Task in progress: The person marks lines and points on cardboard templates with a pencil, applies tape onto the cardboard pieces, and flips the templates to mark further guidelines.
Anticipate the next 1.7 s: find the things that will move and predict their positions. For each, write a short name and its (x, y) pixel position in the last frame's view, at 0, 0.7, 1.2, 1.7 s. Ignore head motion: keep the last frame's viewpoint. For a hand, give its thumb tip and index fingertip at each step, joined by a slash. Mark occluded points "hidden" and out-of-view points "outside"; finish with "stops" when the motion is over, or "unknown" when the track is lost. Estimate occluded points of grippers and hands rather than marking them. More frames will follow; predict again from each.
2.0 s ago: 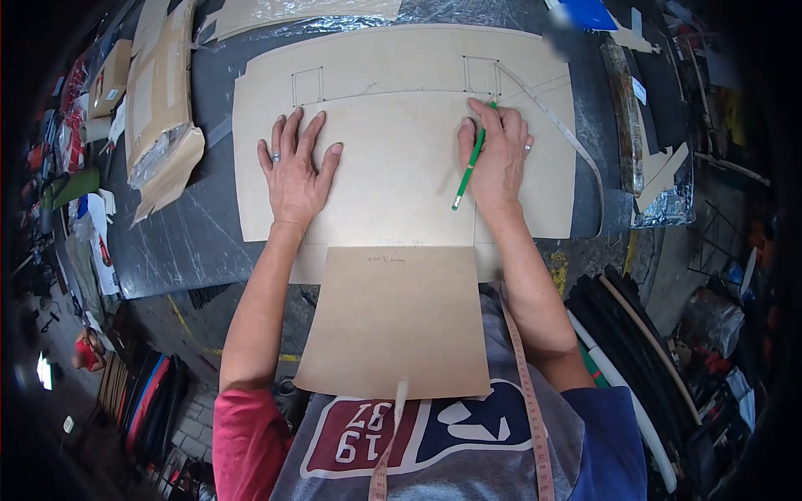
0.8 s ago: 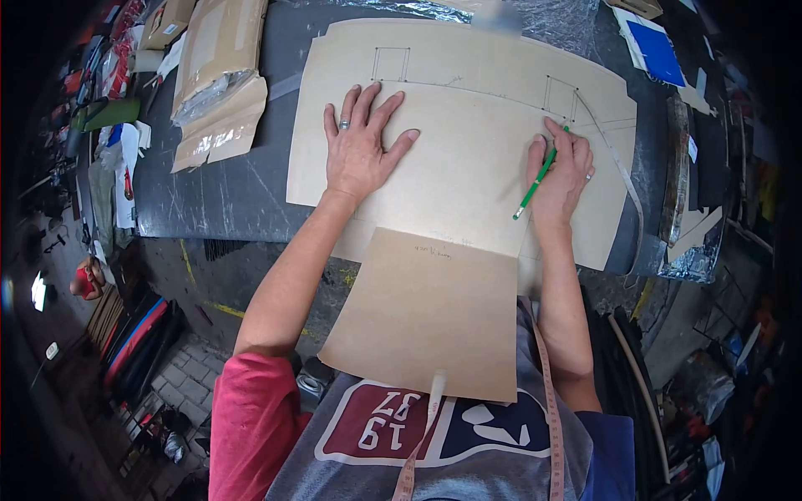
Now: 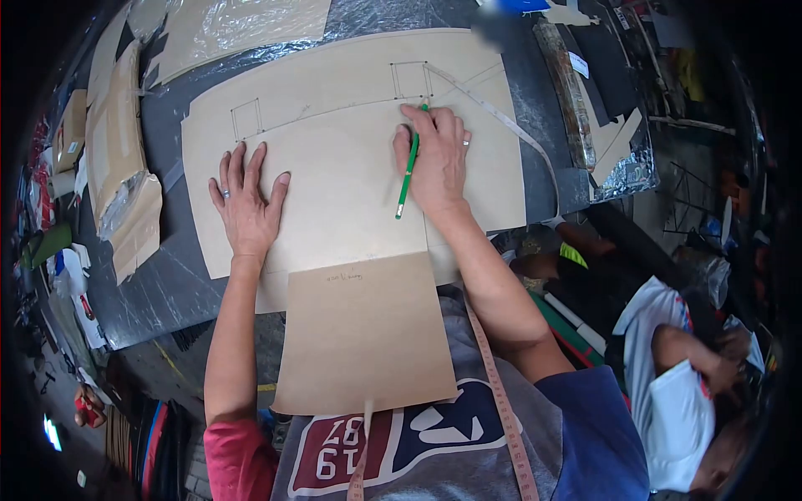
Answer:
green pencil: (412, 159) (434, 162) (465, 110) (461, 120)
right hand: (404, 134)/(407, 110) (415, 121)/(418, 103) (410, 103)/(422, 107) (409, 105)/(419, 107)

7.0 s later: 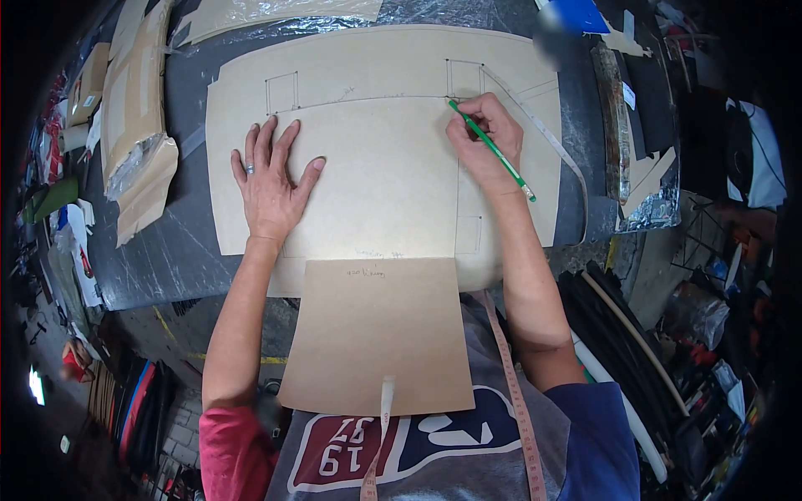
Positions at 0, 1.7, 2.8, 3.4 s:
right hand: (455, 117)/(466, 115) (456, 115)/(463, 110) (459, 113)/(468, 112) (461, 106)/(464, 94)

